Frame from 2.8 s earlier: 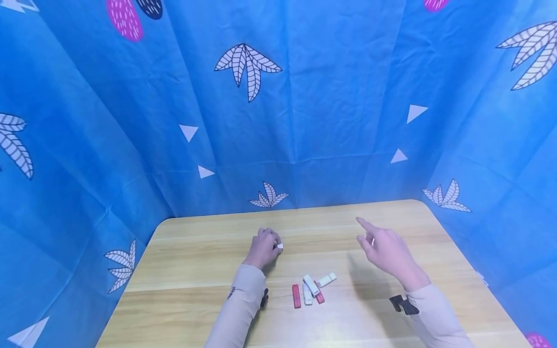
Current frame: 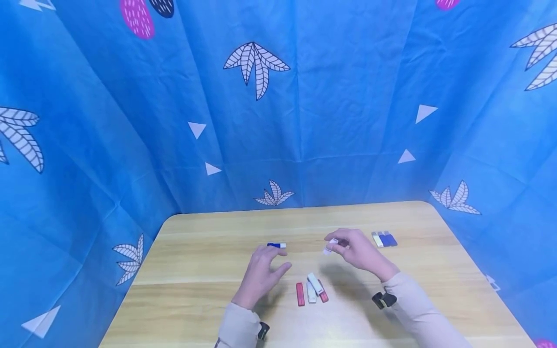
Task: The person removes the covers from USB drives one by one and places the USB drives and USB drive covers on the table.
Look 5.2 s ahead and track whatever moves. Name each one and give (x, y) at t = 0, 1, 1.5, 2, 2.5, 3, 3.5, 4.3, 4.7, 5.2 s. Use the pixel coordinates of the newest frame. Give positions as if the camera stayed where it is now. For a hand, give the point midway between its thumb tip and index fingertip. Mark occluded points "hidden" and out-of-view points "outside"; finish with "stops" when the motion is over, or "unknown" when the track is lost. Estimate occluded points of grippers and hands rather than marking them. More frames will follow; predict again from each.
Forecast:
white USB drive: (331, 246) (322, 257) (325, 260) (326, 258) (381, 216) (382, 202) (371, 216) (368, 237) (369, 240) (371, 242)
white USB cap: hidden (312, 258) (316, 261) (317, 259) (291, 249) (266, 240) (267, 244) (267, 249) (275, 245) (283, 241)
left hand: (286, 260) (316, 263) stops
right hand: (323, 246) (318, 263) (322, 264) (324, 262) (381, 222) (382, 207) (371, 222) (367, 248) (370, 252) (378, 241)

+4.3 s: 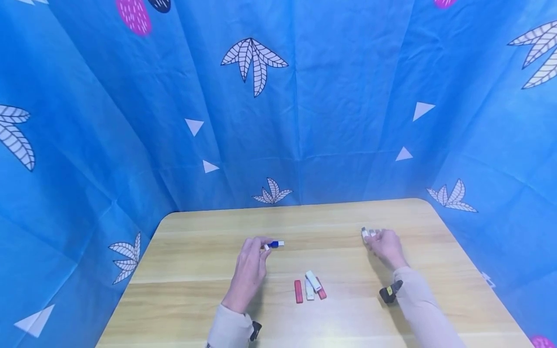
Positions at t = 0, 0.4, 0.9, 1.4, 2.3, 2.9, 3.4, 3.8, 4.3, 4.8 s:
white USB drive: (313, 281) (313, 281) (313, 281) (313, 281) (313, 281) (313, 281) (313, 281) (313, 281) (314, 258) (314, 246)
white USB cap: (266, 246) (274, 242) (281, 238) (288, 235) (287, 241) stops
left hand: (267, 246) (272, 246) (277, 244) (286, 238) (286, 241) (258, 244) (247, 272) (250, 272) (258, 269) (284, 255)
right hand: (365, 244) (368, 249) (375, 237) (371, 236) (367, 226) (330, 236) (310, 277) (308, 288) (309, 261) (310, 248)

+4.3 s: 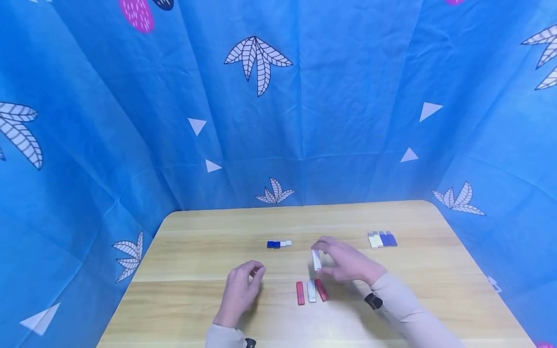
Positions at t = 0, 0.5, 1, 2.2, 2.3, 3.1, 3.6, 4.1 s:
white USB drive: (317, 260) (317, 249) (314, 258) (331, 267) (337, 260) (365, 220) (363, 232) (366, 242)
white USB cap: hidden hidden (312, 246) (262, 227) (258, 225) (272, 237) hidden hidden
left hand: (260, 270) (286, 257) (309, 248) unknown
right hand: (312, 262) (313, 250) (309, 256) (330, 273) (336, 269) (363, 226) (362, 244) (364, 255)

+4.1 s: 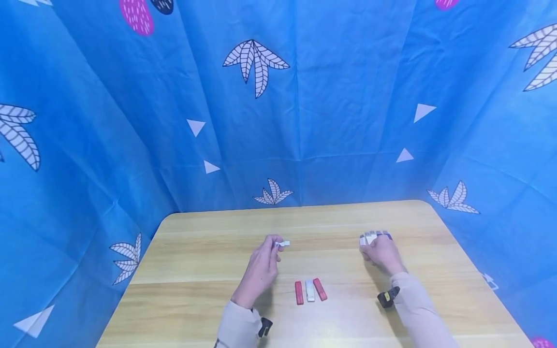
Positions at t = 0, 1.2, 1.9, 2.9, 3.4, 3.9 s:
left hand: (277, 246) (283, 242) (291, 240) (287, 237) (251, 258) (238, 277)
right hand: (361, 254) (359, 246) (351, 246) (345, 248) (322, 251) (304, 282)

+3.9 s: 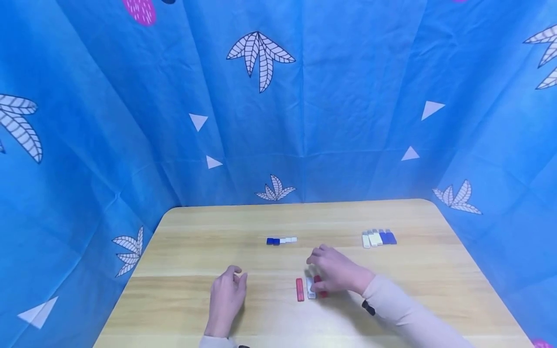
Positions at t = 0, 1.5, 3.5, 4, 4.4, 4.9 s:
white USB drive: (311, 288) (315, 257) (323, 266) (345, 228) (359, 222) (357, 234)
white USB cap: hidden hidden hidden (276, 232) (282, 243) (283, 246)
left hand: (240, 274) (295, 254) unknown
right hand: (306, 279) (310, 258) (324, 275) (344, 237) (357, 228) (357, 241)

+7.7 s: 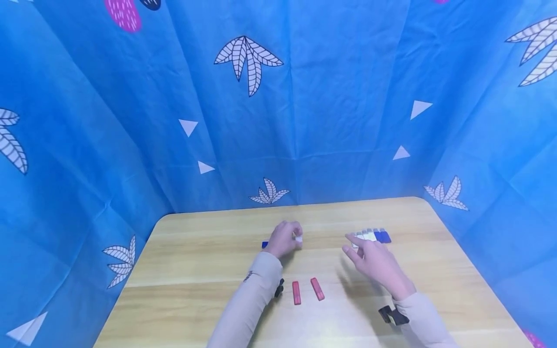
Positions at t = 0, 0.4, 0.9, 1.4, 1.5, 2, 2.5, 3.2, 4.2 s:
red USB drive: (317, 289) (317, 289) (317, 289) (317, 289) (317, 289) (317, 289) (317, 288) (312, 266) (308, 253)
left hand: (297, 243) (297, 243) (295, 243) (272, 230) (262, 237) (239, 280) (239, 286) (253, 277) (307, 259)
right hand: (342, 242) (342, 242) (339, 244) (329, 248) (325, 251) (313, 274) (312, 291) (309, 269) (303, 255)

